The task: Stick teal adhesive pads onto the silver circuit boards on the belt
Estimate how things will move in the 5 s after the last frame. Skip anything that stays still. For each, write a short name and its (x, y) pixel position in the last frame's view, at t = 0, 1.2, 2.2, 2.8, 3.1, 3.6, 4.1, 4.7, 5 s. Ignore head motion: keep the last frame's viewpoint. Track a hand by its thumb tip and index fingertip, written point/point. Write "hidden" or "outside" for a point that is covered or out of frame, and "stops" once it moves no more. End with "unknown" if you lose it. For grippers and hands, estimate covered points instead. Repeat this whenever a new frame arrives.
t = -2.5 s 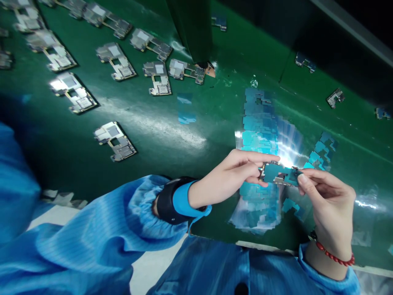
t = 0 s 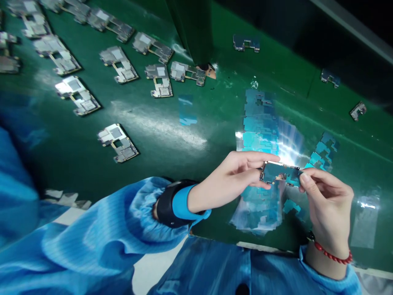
silver circuit board: (281, 175) (280, 171) (281, 170) (284, 169) (284, 169) (285, 168) (288, 168) (308, 165) hidden
teal adhesive pad: (281, 173) (280, 171) (281, 169) (284, 167) (284, 167) (285, 167) (288, 166) (308, 164) hidden
left hand: (268, 179)/(288, 162) (270, 178)/(287, 160) (269, 177)/(284, 160) (270, 178)/(284, 159) (273, 179)/(282, 161) (275, 176)/(280, 160) (272, 174)/(278, 161) (272, 174)/(274, 158) (278, 172)/(275, 152)
right hand: (299, 177)/(299, 174) (296, 176)/(297, 173) (295, 174)/(296, 173) (295, 175)/(295, 173) (294, 175)/(295, 173) (294, 174)/(294, 174) (292, 175)/(292, 173) (297, 171)/(296, 166) (288, 173)/(284, 169)

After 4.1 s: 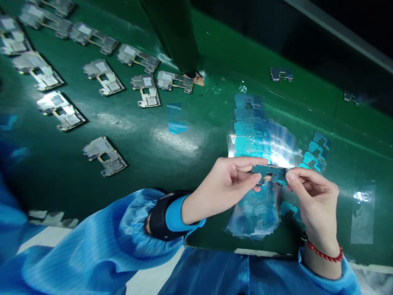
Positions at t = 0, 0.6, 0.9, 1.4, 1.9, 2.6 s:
silver circuit board: (270, 175) (287, 173) hidden (349, 95) (372, 102) (372, 102)
teal adhesive pad: (270, 173) (287, 171) hidden (349, 95) (372, 102) (372, 102)
clear sheets of teal pads: (252, 162) (252, 162) (252, 162) (252, 162) (258, 179) (258, 185)
left hand: (265, 177)/(270, 163) (264, 177)/(267, 161) (270, 175)/(267, 154) (249, 148)/(254, 144) (245, 154)/(251, 148) (267, 164)/(265, 166)
right hand: (286, 176)/(285, 175) (290, 172)/(288, 167) (281, 175)/(278, 171) (356, 84)/(354, 85) (275, 163)/(281, 150) (297, 176)/(308, 152)

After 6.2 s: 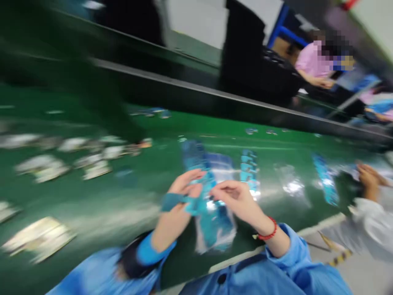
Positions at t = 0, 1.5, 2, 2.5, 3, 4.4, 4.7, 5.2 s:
silver circuit board: (40, 238) (18, 257) (129, 200) (185, 180) (197, 180) (205, 185) (212, 187) (212, 187)
teal adhesive pad: hidden (220, 179) (228, 174) (227, 172) (221, 179) (218, 187) stops
right hand: (209, 195)/(208, 195) (230, 185)/(234, 183) (238, 181)/(240, 178) (234, 178)/(237, 182) (232, 182)/(234, 182) (230, 185)/(228, 184) stops

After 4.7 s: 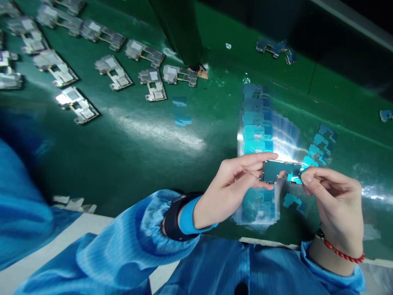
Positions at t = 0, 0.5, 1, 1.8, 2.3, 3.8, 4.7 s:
silver circuit board: (282, 172) (281, 172) (282, 172) (283, 172) (283, 172) (285, 171) (294, 173)
teal adhesive pad: (282, 170) (282, 170) (282, 170) (282, 171) (282, 171) (285, 169) (294, 171)
left hand: (267, 178)/(284, 158) (268, 177)/(284, 158) (268, 175)/(285, 158) (270, 176)/(287, 158) (271, 176)/(289, 157) (275, 175)/(282, 158) (283, 173)/(284, 160)
right hand: (301, 177)/(301, 177) (300, 177)/(301, 176) (301, 177)/(301, 176) (299, 177)/(300, 176) (299, 177)/(300, 175) (297, 177)/(300, 176) (284, 176)/(287, 160)

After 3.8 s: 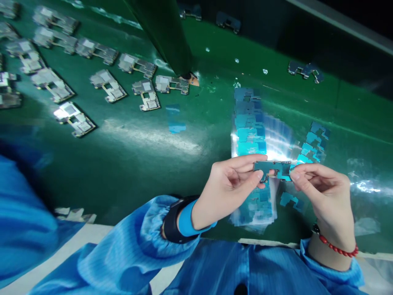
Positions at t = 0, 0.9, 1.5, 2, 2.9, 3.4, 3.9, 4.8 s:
silver circuit board: (273, 170) (273, 170) (275, 171) (265, 170) (264, 168) (268, 171) (262, 173) (358, 79)
teal adhesive pad: (273, 169) (273, 168) (275, 169) (265, 169) (264, 168) (268, 171) (262, 173) (358, 79)
clear sheets of teal pads: (252, 157) (252, 157) (252, 157) (252, 157) (252, 157) (252, 157) (252, 157) (255, 169)
left hand: (267, 175)/(273, 158) (274, 173)/(275, 160) (275, 175)/(277, 161) (276, 178)/(269, 172) (278, 183)/(270, 173) (278, 184)/(269, 176) (259, 153)/(259, 156) (242, 151)/(243, 126)
right hand: (290, 176)/(292, 174) (277, 175)/(280, 160) (284, 171)/(281, 169) (285, 174)/(275, 164) (279, 170)/(276, 172) (278, 170)/(275, 172) (272, 172)/(277, 173) (268, 164)/(279, 149)

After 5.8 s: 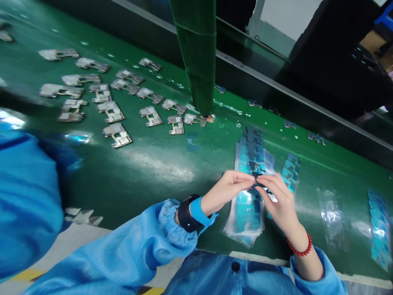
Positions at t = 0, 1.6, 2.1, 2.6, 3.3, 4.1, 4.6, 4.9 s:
silver circuit board: (176, 125) (176, 125) (183, 131) (238, 155) (259, 178) (260, 181) stops
teal adhesive pad: (260, 181) (266, 171) (265, 173) (270, 174) (264, 181) (261, 182) stops
left hand: (258, 184)/(259, 184) (238, 159)/(239, 153) (185, 123)/(182, 115) (237, 150)/(236, 145) (251, 183)/(260, 167) (252, 186)/(262, 171) stops
right hand: (259, 190)/(254, 184) (272, 184)/(280, 176) (272, 182)/(277, 178) (281, 181)/(280, 180) (276, 186)/(276, 187) (273, 186)/(274, 185) stops

